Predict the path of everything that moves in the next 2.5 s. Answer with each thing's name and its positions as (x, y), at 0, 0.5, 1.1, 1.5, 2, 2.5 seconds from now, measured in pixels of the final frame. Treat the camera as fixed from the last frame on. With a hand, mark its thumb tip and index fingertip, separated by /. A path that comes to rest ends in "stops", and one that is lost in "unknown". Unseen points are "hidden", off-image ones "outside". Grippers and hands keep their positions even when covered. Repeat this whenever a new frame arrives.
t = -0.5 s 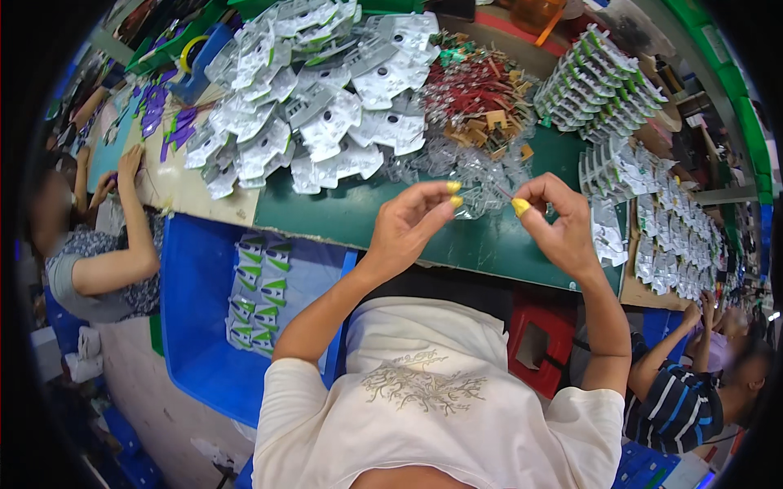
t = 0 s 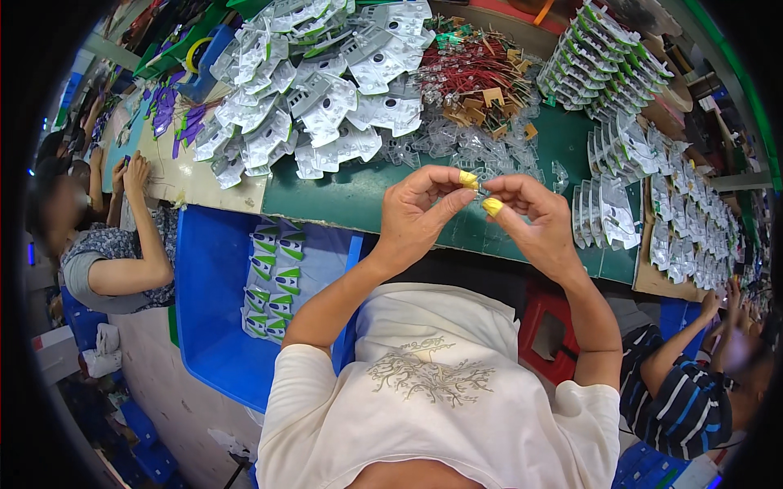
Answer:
small clear plastic piece: (482, 193) (470, 192) (514, 189) (513, 200) (499, 225) (460, 224)
silver-white plastic shell with green trim: (407, 24) (407, 24) (407, 18) outside (456, 230) (454, 234)
left hand: (468, 197)/(467, 178) (470, 203)/(469, 180) (423, 25)/(406, 4) (443, 12)/outside (449, 267)/(460, 257) (449, 241)/(445, 219)
right hand: (493, 208)/(489, 191) (481, 209)/(478, 198) (516, 197)/(517, 189) (519, 208)/(518, 202) (509, 237)/(509, 228) (475, 241)/(468, 229)

